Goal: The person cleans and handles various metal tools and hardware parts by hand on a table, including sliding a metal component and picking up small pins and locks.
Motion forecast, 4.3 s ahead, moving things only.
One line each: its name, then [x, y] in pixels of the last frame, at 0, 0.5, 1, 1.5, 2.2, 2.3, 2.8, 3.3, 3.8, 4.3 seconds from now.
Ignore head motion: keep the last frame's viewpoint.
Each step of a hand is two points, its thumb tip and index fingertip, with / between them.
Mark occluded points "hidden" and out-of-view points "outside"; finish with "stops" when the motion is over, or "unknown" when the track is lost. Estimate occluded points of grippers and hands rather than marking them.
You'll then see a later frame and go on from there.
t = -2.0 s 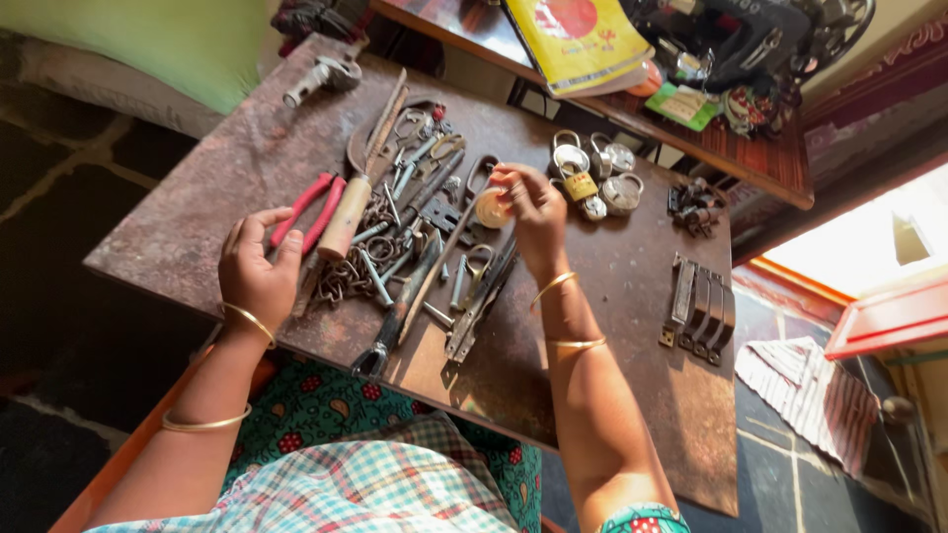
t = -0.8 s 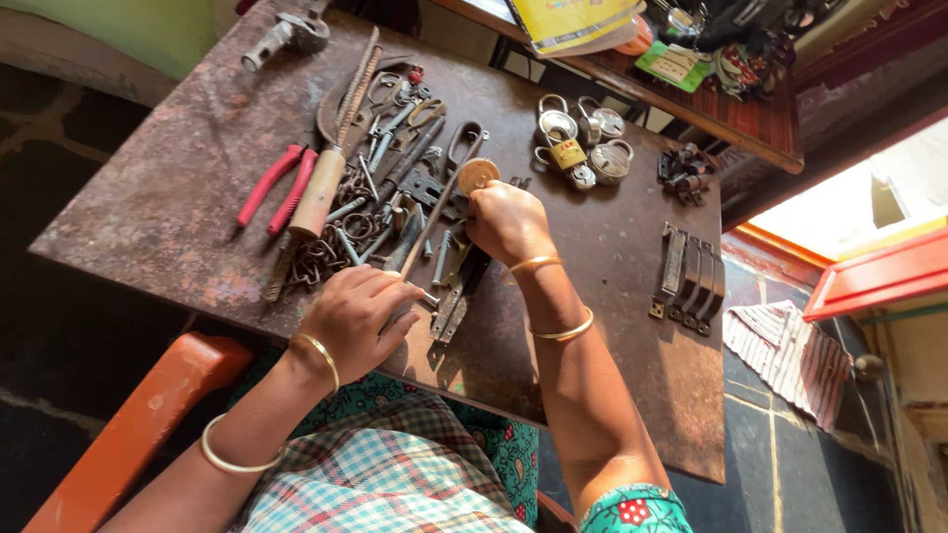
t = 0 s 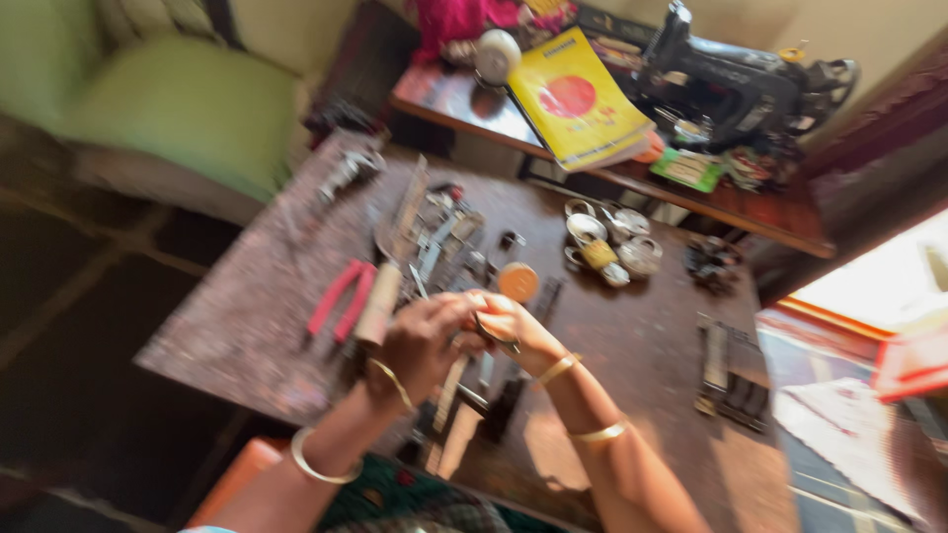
brass scissor handle piece: [496, 332] [497, 317] [497, 312] [493, 318] [484, 327] stops
key with red ornament keychain: [453, 192] [453, 192] [453, 192] [453, 192] [453, 192] [453, 192] [453, 192] [453, 192] [463, 197] [457, 223]
left hand: [482, 343]/[479, 301] [443, 311]/[439, 285] [364, 279]/[349, 264] [374, 287]/[360, 273] [362, 280]/[354, 268] [364, 281]/[354, 268] [373, 268]/[360, 252] [396, 292]/[375, 254] stops
right hand: [471, 314]/[460, 313] [491, 311]/[479, 303] [489, 299]/[485, 291] [481, 304]/[480, 296] [485, 308]/[477, 293] [494, 305]/[488, 293] [525, 279]/[556, 248] [471, 218]/[472, 203] [463, 219]/[473, 214] [490, 201]/[488, 203]

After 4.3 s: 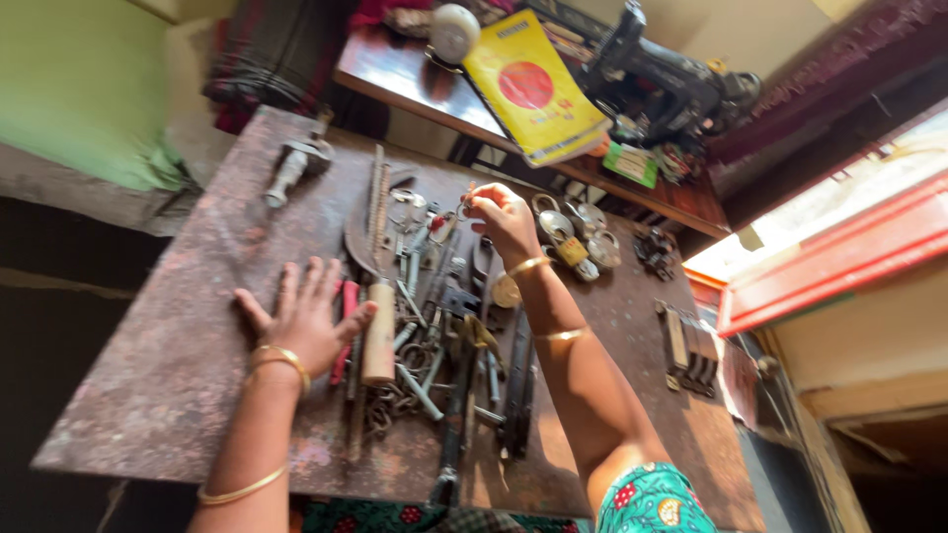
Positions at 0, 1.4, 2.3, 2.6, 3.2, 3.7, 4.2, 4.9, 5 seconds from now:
key with red ornament keychain: [440, 222] [599, 325] [618, 321] [618, 326] stops
left hand: [375, 308]/[332, 260] [383, 314]/[342, 270] [414, 304]/[380, 266] [497, 371]/[485, 333] [502, 382]/[482, 315] [499, 382]/[471, 309] [498, 385]/[471, 311] [495, 379]/[462, 305] [494, 384]/[462, 308]
right hand: [476, 198]/[470, 199] [603, 338]/[597, 302] [614, 329]/[619, 317] [618, 339]/[621, 316] [639, 311]/[631, 294] [559, 325]/[552, 309] [558, 331]/[550, 312] [561, 301]/[556, 288] [562, 297]/[555, 286]

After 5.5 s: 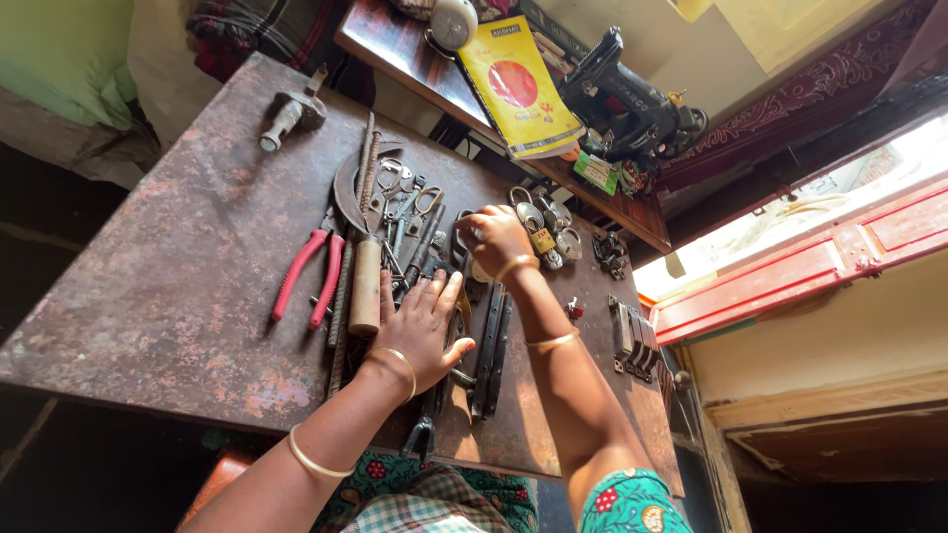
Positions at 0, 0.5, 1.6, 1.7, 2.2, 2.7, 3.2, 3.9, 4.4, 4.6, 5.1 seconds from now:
small silver key: [438, 238] hidden [591, 291] [591, 295] [576, 301] hidden hidden hidden hidden hidden hidden
left hand: [471, 343]/[451, 274] [468, 342]/[452, 276] [463, 336]/[452, 270] [464, 337]/[453, 270] [466, 335]/[456, 271] [474, 348]/[462, 281] [476, 358]/[463, 291] [484, 351]/[474, 286] [489, 351]/[477, 290] [492, 352]/[481, 289] [487, 344]/[477, 283]
right hand: [459, 232]/[457, 228] [449, 244]/[452, 237] [591, 297]/[595, 290] [591, 297]/[592, 288] [592, 306]/[582, 287] [568, 312]/[572, 303] [565, 318]/[578, 307] [544, 298]/[559, 276] [448, 189]/[441, 172] [429, 190]/[421, 173] [431, 207]/[425, 193]

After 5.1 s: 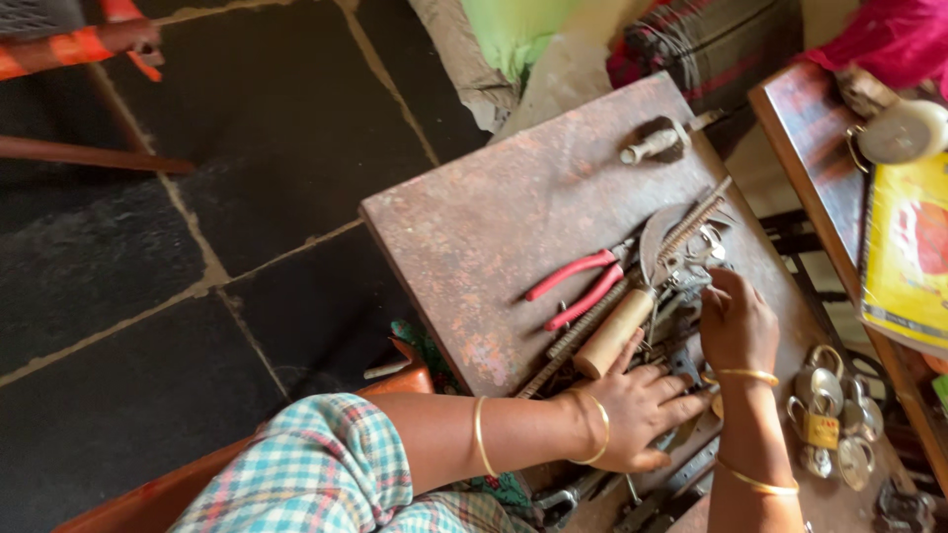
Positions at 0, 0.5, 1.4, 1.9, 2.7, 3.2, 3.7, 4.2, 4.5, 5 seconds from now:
black-headed key: hidden hidden [714, 267] [758, 275] outside [830, 513] [815, 523] outside outside outside
left hand: [664, 460]/[703, 394] [664, 454]/[699, 382] [653, 448]/[680, 375] [644, 439]/[667, 373] [637, 426]/[664, 360] [641, 430]/[666, 369] [641, 425]/[664, 367] [659, 431]/[688, 362] outside/[794, 487] outside/[837, 476]
right hand: [709, 290]/[714, 273] [739, 267]/[741, 245] [722, 273]/[721, 260] [760, 287]/[762, 277] outside [822, 522]/[836, 524] [822, 523]/[827, 520] outside outside outside/[841, 521]

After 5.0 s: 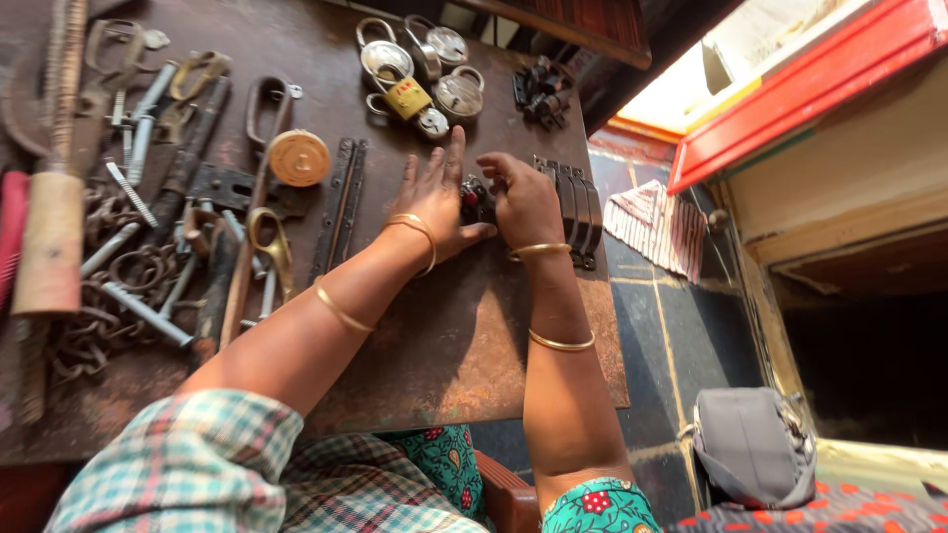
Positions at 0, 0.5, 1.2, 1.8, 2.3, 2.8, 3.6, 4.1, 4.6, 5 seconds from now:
key with red ornament keychain: [470, 195] [466, 196] [453, 173] [456, 191] [452, 185] [452, 190] [467, 183] [461, 183] [471, 169] [471, 173]
small silver key: hidden hidden [464, 195] [463, 206] [462, 215] [457, 206] [448, 189] [444, 182] [453, 175] [460, 169]
black-headed key: [493, 190] [487, 189] [479, 189] hidden hidden [459, 201] [449, 195] [449, 190] [465, 175] [463, 180]
left hand: [490, 237]/[452, 129] [455, 201]/[448, 188] [454, 168]/[438, 162] [443, 206]/[442, 186] [448, 198]/[447, 183] [451, 220]/[448, 153] [446, 204]/[453, 159] [445, 203]/[442, 160] [464, 185]/[466, 160] [463, 191]/[453, 158]
right hand: [502, 182]/[484, 158] [475, 201]/[473, 176] [476, 194]/[471, 179] [460, 205]/[471, 189] [472, 199]/[479, 195] [468, 179]/[467, 169] [467, 208]/[480, 152] [460, 204]/[467, 152] [487, 182]/[479, 147] [492, 185]/[484, 150]

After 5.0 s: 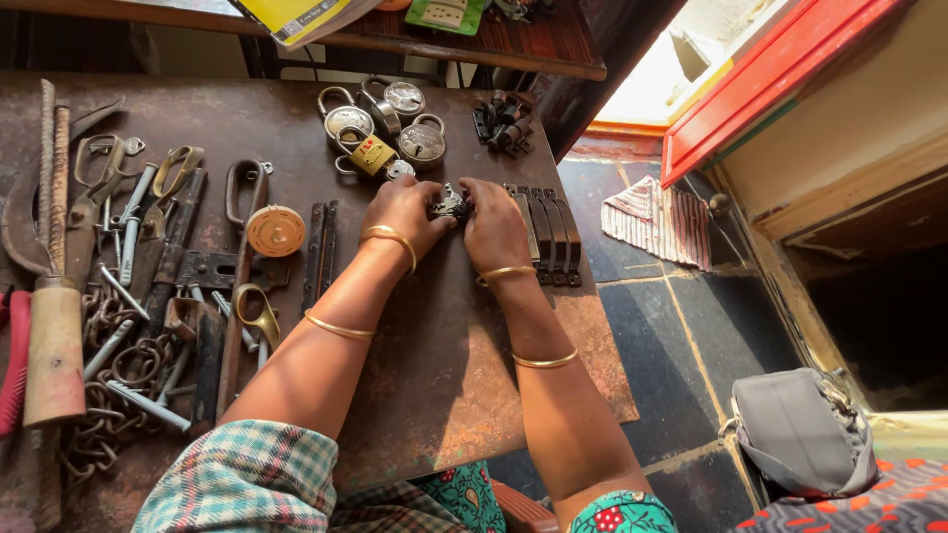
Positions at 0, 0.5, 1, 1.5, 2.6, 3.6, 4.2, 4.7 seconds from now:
black-headed key: [449, 212] [455, 222] [455, 222] [455, 230] hidden [462, 230] hidden hidden
left hand: [452, 222]/[439, 192] [442, 218]/[438, 203] [435, 222]/[440, 165] [444, 241]/[451, 170] [415, 195]/[423, 170] [453, 221]/[439, 172] [475, 238]/[472, 222] [486, 229]/[480, 187]
right hand: [478, 212]/[465, 180] [499, 192]/[487, 168] [494, 203]/[473, 172] [489, 202]/[472, 173] [427, 221]/[445, 179] [497, 178]/[496, 154] [602, 172]/[600, 162] [556, 204]/[562, 208]

